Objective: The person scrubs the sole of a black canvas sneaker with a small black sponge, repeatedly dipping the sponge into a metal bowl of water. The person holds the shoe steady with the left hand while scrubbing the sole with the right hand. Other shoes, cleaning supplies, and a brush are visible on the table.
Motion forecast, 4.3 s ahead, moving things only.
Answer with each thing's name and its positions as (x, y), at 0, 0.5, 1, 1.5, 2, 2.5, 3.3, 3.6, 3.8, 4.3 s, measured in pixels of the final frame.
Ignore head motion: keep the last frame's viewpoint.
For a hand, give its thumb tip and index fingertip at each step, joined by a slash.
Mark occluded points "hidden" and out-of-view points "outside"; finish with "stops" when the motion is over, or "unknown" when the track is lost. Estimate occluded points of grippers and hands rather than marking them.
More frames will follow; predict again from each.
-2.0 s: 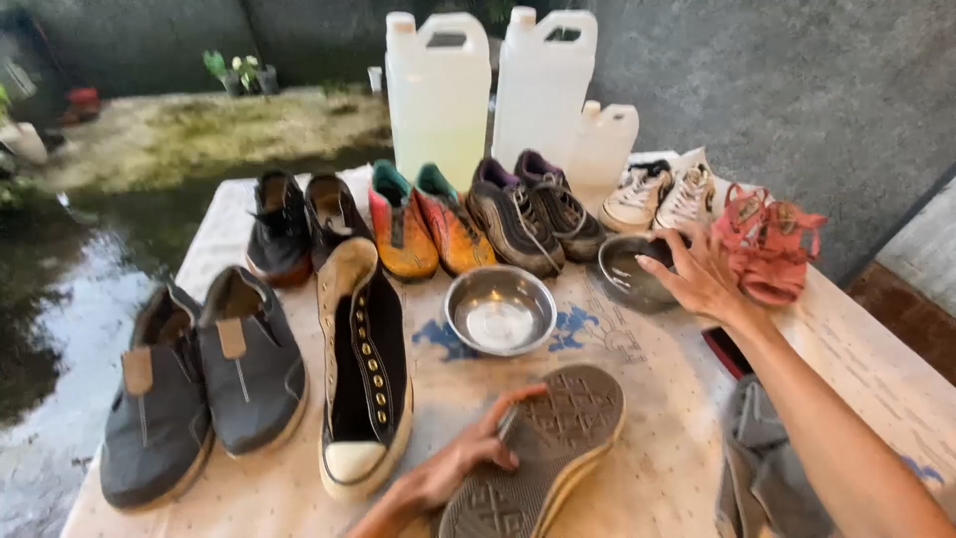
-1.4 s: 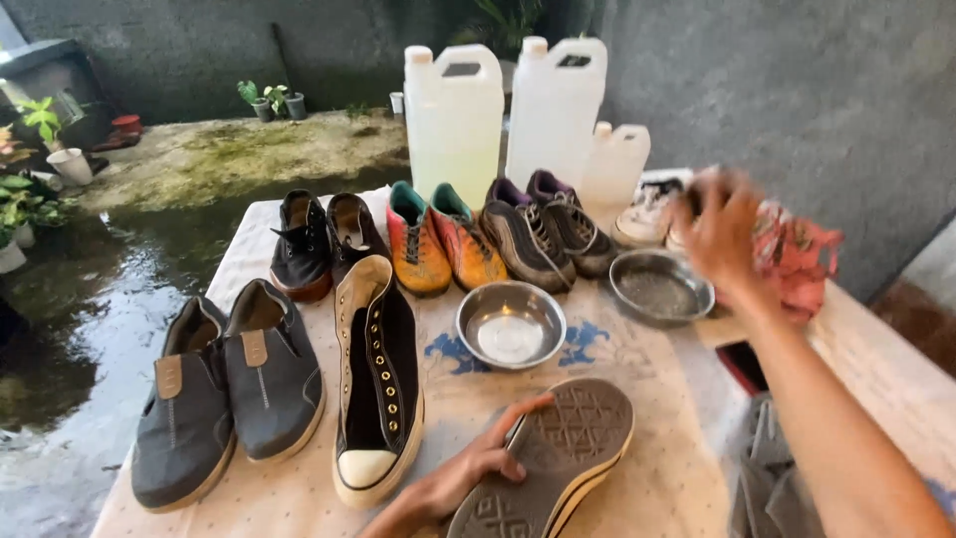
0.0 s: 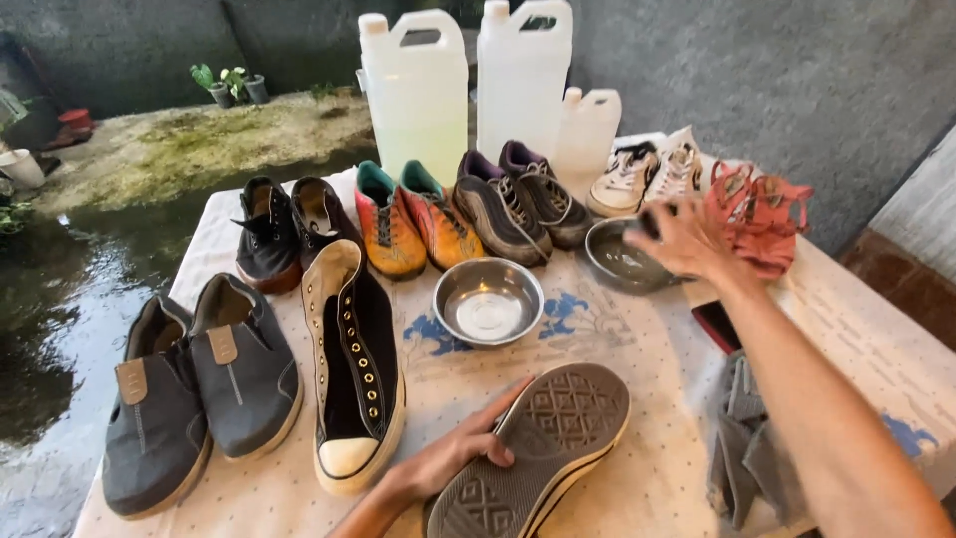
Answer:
small black scrubbing sponge: (654, 224) (641, 235) (655, 233) (658, 222) (660, 218) (603, 351) (577, 381) (582, 383) (583, 381) (566, 398)
left hand: (504, 454)/(536, 370) (507, 457)/(539, 374) (504, 458)/(541, 375) (505, 459)/(540, 376) (503, 458)/(535, 373) (508, 453)/(528, 365) (513, 464)/(535, 369) (516, 467)/(538, 367) stops
right hand: (624, 233)/(642, 216) (616, 254)/(625, 220) (632, 230)/(646, 218) (631, 217)/(643, 207) (644, 216)/(652, 201) (594, 370)/(585, 328) (573, 407)/(560, 344) (567, 411)/(562, 353) (560, 404)/(557, 348) (552, 429)/(534, 375)

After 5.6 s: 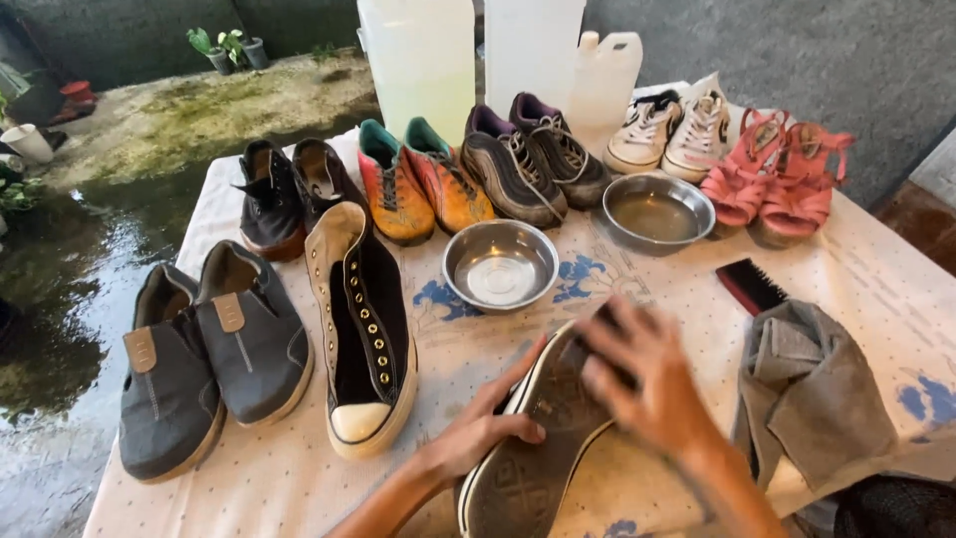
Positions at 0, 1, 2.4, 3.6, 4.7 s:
small black scrubbing sponge: (609, 344) (622, 344) (599, 376) (618, 380) (630, 350)
right hand: (588, 368)/(581, 312) (593, 367)/(589, 315) (580, 415)/(567, 357) (596, 422)/(590, 369) (598, 379)/(597, 324)

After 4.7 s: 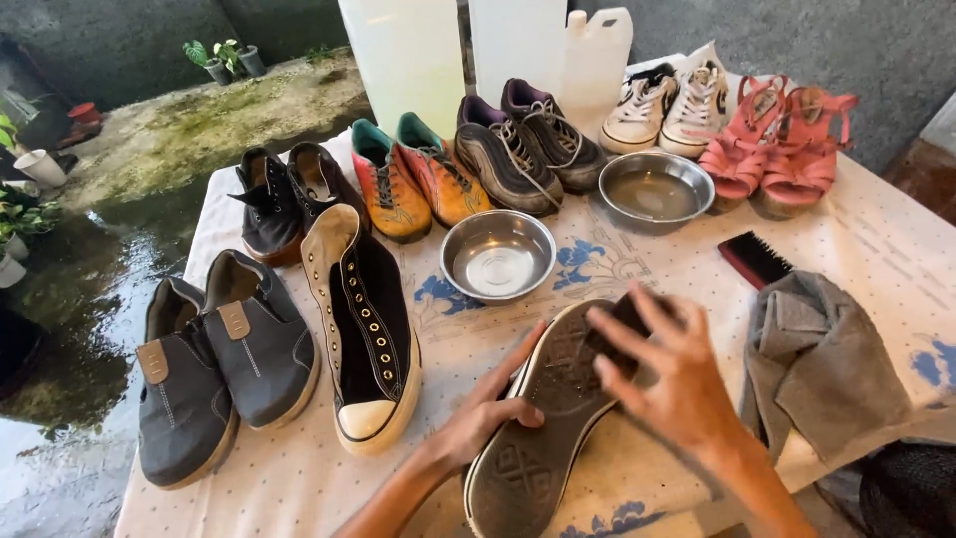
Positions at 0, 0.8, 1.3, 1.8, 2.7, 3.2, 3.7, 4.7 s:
small black scrubbing sponge: (626, 332) (612, 368) (645, 365) (646, 360) (658, 357) (662, 380) (628, 382) (648, 325)
left hand: (535, 412)/(543, 315) (532, 417)/(551, 318) (536, 420)/(553, 319) (535, 420)/(552, 320) (534, 417)/(550, 320) (532, 415)/(547, 317) (518, 402)/(541, 313) (513, 399)/(536, 313)
right hand: (596, 363)/(592, 308) (597, 413)/(582, 355) (612, 403)/(602, 354) (611, 411)/(600, 356) (621, 397)/(614, 342) (622, 410)/(622, 352) (615, 421)/(610, 365) (632, 356)/(628, 309)

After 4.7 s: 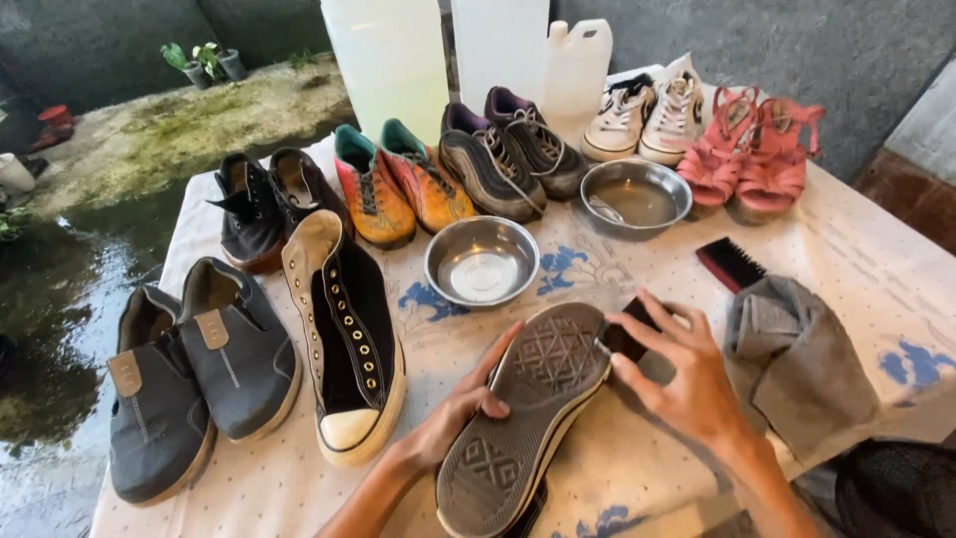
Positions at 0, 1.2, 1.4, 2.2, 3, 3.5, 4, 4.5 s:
small black scrubbing sponge: (630, 330) (615, 320) (606, 317) (589, 332) (581, 327) (577, 323) (584, 306) (575, 317)
left hand: (497, 407)/(520, 319) (503, 406)/(519, 318) (501, 397)/(516, 316) (506, 417)/(525, 323) (506, 416)/(529, 321) (513, 424)/(528, 326) (518, 423)/(521, 321) (524, 428)/(519, 323)
right hand: (615, 362)/(610, 314) (589, 342)/(576, 300) (577, 338)/(567, 293) (567, 360)/(552, 319) (562, 355)/(547, 316) (547, 345)/(541, 294) (559, 324)/(556, 289) (546, 341)/(536, 299)

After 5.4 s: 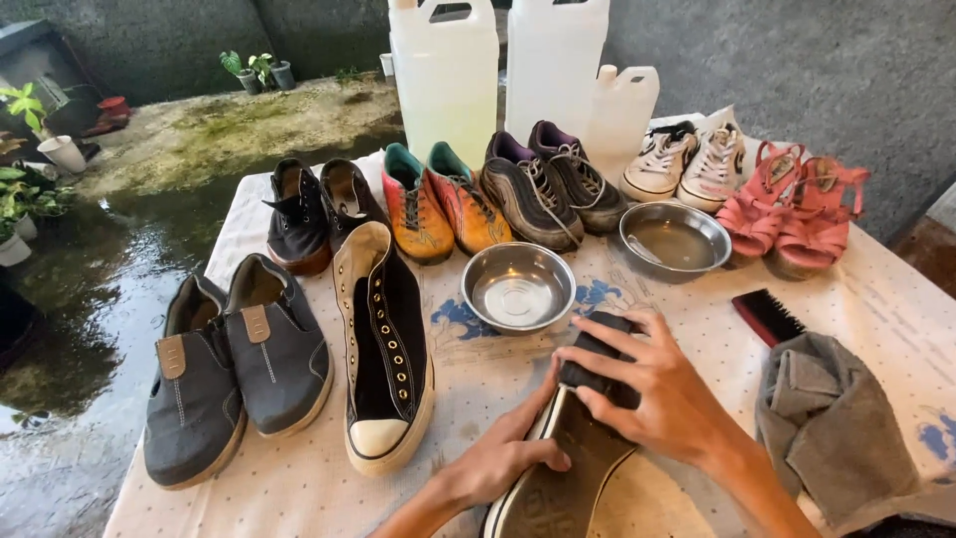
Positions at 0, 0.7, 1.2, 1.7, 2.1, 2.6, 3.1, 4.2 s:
small black scrubbing sponge: (600, 360) (611, 351) (612, 360) (604, 368) (620, 356) (624, 351) (636, 335) (628, 343)
right hand: (581, 393)/(559, 351) (586, 379)/(573, 334) (586, 390)/(569, 345) (582, 402)/(566, 355) (591, 376)/(579, 333) (593, 364)/(585, 327) (608, 348)/(601, 317) (609, 352)/(600, 323)

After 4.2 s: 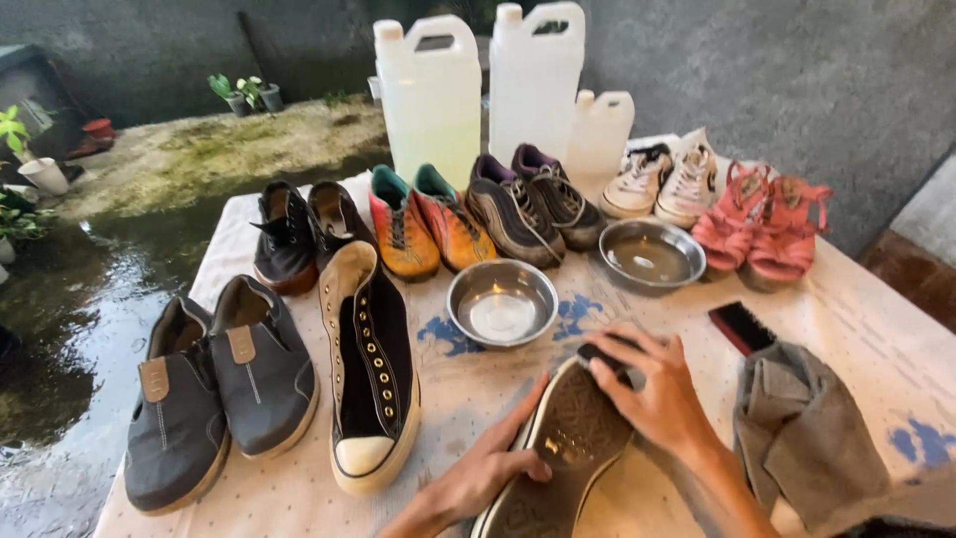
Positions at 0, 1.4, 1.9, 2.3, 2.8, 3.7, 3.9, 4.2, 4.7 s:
small black scrubbing sponge: (611, 356) (596, 391) (600, 379) (604, 377) (603, 400) (594, 403) (580, 405) (590, 403) (615, 396)
right hand: (593, 365)/(584, 336) (572, 414)/(562, 373) (578, 401)/(564, 361) (578, 402)/(570, 355) (572, 427)/(559, 379) (568, 432)/(555, 384) (556, 437)/(539, 389) (566, 431)/(555, 382) (595, 426)/(582, 381)

